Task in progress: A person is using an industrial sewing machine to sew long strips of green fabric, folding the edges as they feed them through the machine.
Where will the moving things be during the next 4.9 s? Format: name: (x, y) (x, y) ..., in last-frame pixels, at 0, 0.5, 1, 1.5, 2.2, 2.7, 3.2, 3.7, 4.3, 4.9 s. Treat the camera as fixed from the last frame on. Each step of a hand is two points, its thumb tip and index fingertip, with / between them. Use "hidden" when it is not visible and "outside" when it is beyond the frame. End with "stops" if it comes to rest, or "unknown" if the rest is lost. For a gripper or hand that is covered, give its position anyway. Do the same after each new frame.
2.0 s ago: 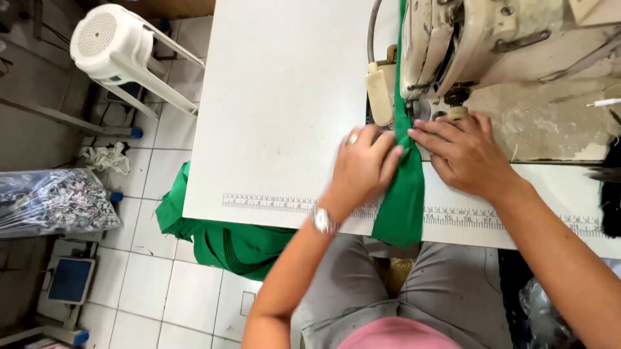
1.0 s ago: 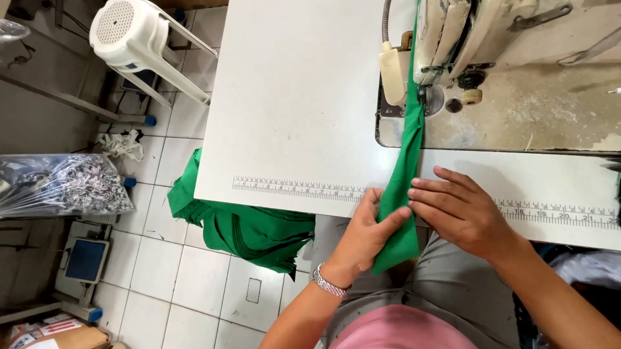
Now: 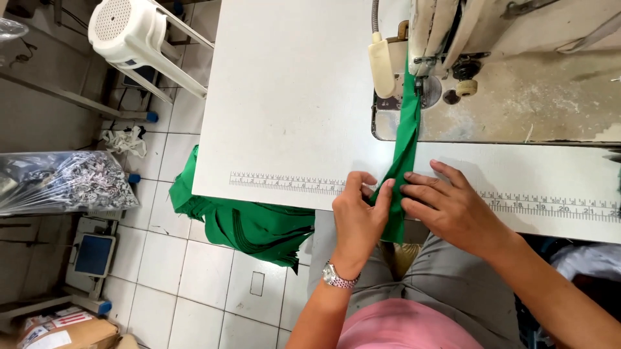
left hand: (389, 183)/(374, 186) (389, 195)/(395, 188) (386, 179)/(376, 183) (404, 177)/(409, 177) (404, 191)/(410, 178) (413, 206)/(412, 192) (410, 132)/(410, 123) (413, 135)/(411, 126) (410, 116)/(416, 108) (407, 120)/(421, 104)
right hand: (409, 205)/(398, 202) (408, 201)/(403, 200) (409, 200)/(400, 196) (415, 196)/(409, 194) (417, 204)/(417, 207) (434, 191)/(409, 177) (436, 191)/(410, 183) (435, 191)/(408, 182) (430, 173)/(404, 166) (433, 173)/(402, 163)

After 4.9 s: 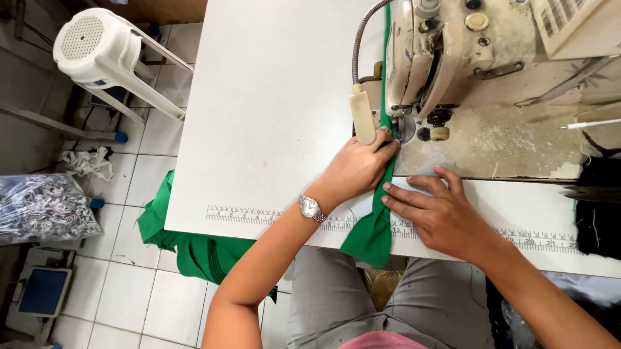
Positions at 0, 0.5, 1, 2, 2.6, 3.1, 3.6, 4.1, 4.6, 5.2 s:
long green fabric strip: (387, 174) (385, 177) (385, 175) (385, 170) (389, 163) (386, 178) (389, 192) stops
left hand: (386, 158)/(398, 143) (390, 164)/(391, 156) (386, 168)/(391, 156) (383, 160)/(393, 150) (368, 148)/(392, 139) (387, 222)/(357, 200) (385, 266)/(369, 230) (380, 262)/(379, 247) (384, 267)/(375, 251) (361, 258)/(366, 246)
right hand: (412, 210)/(383, 200) (415, 203)/(387, 195) (410, 197)/(387, 191) (414, 180)/(389, 171) (419, 163)/(391, 153) (425, 198)/(415, 188) (408, 245)/(407, 234) (397, 257)/(396, 247) (399, 261)/(384, 252) (394, 260)/(383, 252)

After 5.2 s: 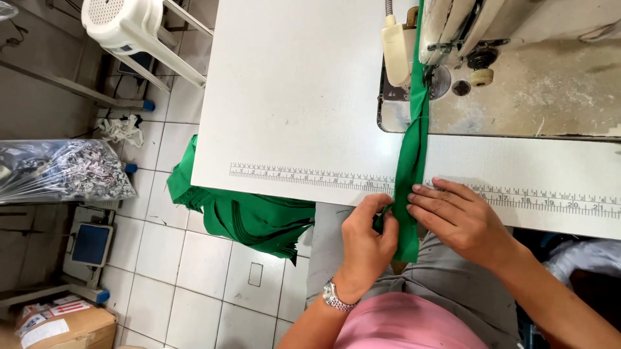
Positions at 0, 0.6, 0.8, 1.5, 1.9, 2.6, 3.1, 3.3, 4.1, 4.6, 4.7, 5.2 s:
long green fabric strip: (413, 145) (413, 142) (412, 144) (412, 146) (415, 143) (416, 142) (418, 139) (419, 139) (417, 157) stops
left hand: (384, 213)/(390, 201) (390, 202)/(387, 206) (390, 197)/(380, 188) (399, 203)/(403, 196) (403, 206)/(409, 197) (420, 203)/(421, 195) (429, 227)/(421, 235) (427, 228)/(425, 218) (415, 133)/(411, 141) (429, 138)/(419, 142) (424, 131)/(424, 140) (414, 129)/(421, 140)
right hand: (419, 215)/(408, 207) (413, 212)/(404, 210) (410, 215)/(403, 210) (416, 216)/(407, 212) (413, 217)/(413, 219) (425, 226)/(424, 230) (440, 204)/(417, 194) (444, 211)/(418, 194) (441, 200)/(422, 206) stops

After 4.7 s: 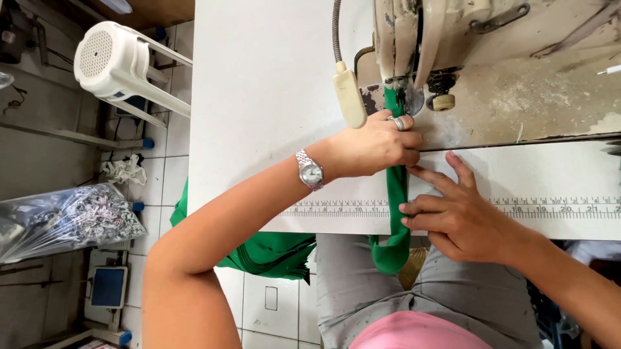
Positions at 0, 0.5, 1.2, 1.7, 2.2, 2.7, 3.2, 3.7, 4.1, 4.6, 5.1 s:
long green fabric strip: (397, 177) (396, 179) (397, 172) (400, 171) (397, 169) (396, 161) (397, 164) (398, 164) (398, 165) (396, 162) (396, 159)
left hand: (401, 153)/(402, 161) (391, 151)/(399, 162) (399, 151)/(396, 158) (393, 146)/(420, 151) (401, 152)/(394, 140) (393, 146)/(387, 140) (392, 134)/(394, 145) (374, 134)/(415, 142) (394, 142)/(399, 132) (401, 147)/(401, 129) (386, 150)/(389, 144)
right hand: (428, 221)/(411, 230) (427, 219)/(412, 229) (425, 222)/(408, 227) (424, 228)/(404, 224) (423, 229)/(403, 226) (426, 231)/(401, 226) (426, 231)/(403, 227) (427, 232)/(404, 227) (426, 232)/(404, 226) (421, 237)/(401, 229) (423, 237)/(401, 229)

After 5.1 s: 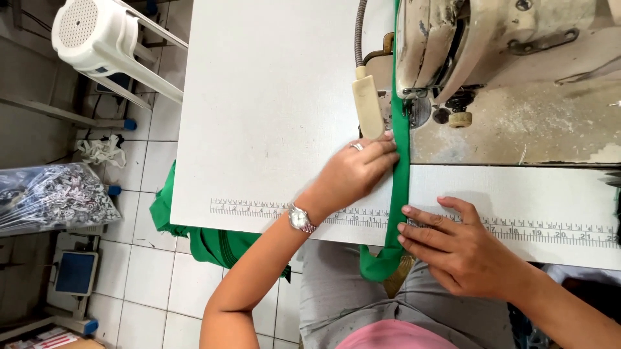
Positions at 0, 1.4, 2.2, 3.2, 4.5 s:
left hand: (392, 162)/(396, 157) (396, 147)/(410, 133) (391, 140)/(411, 124) (389, 157)/(398, 153) (392, 154)/(406, 143)
right hand: (424, 255)/(401, 245) (423, 237)/(398, 229) (424, 218)/(398, 209) (424, 215)/(399, 205) (425, 185)/(399, 173)

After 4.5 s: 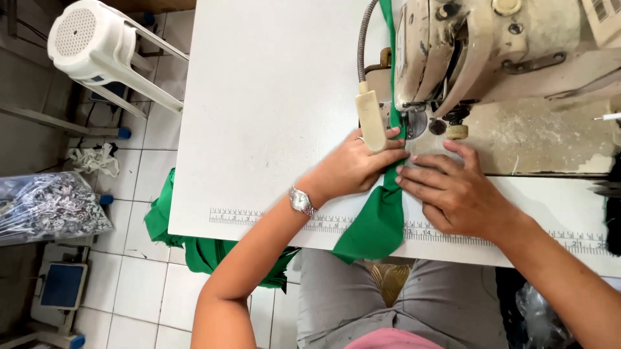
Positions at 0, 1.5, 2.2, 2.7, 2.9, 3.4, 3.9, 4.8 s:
long green fabric strip: (394, 173) (401, 177) (396, 206) (397, 210) (396, 207) (395, 205) (398, 202) (399, 200)
left hand: (391, 164)/(405, 153) (396, 193)/(371, 190) (404, 267)/(389, 247) (372, 260)/(377, 252) (373, 268)/(381, 261) (376, 250)/(374, 243) (392, 258)/(400, 247) (417, 276)/(400, 254)
right hand: (423, 194)/(398, 182) (435, 180)/(414, 159) (406, 258)/(400, 260) (408, 266)/(397, 260) (410, 267)/(402, 261) (410, 262)/(396, 258) (416, 278)/(403, 265) (428, 257)/(403, 246)

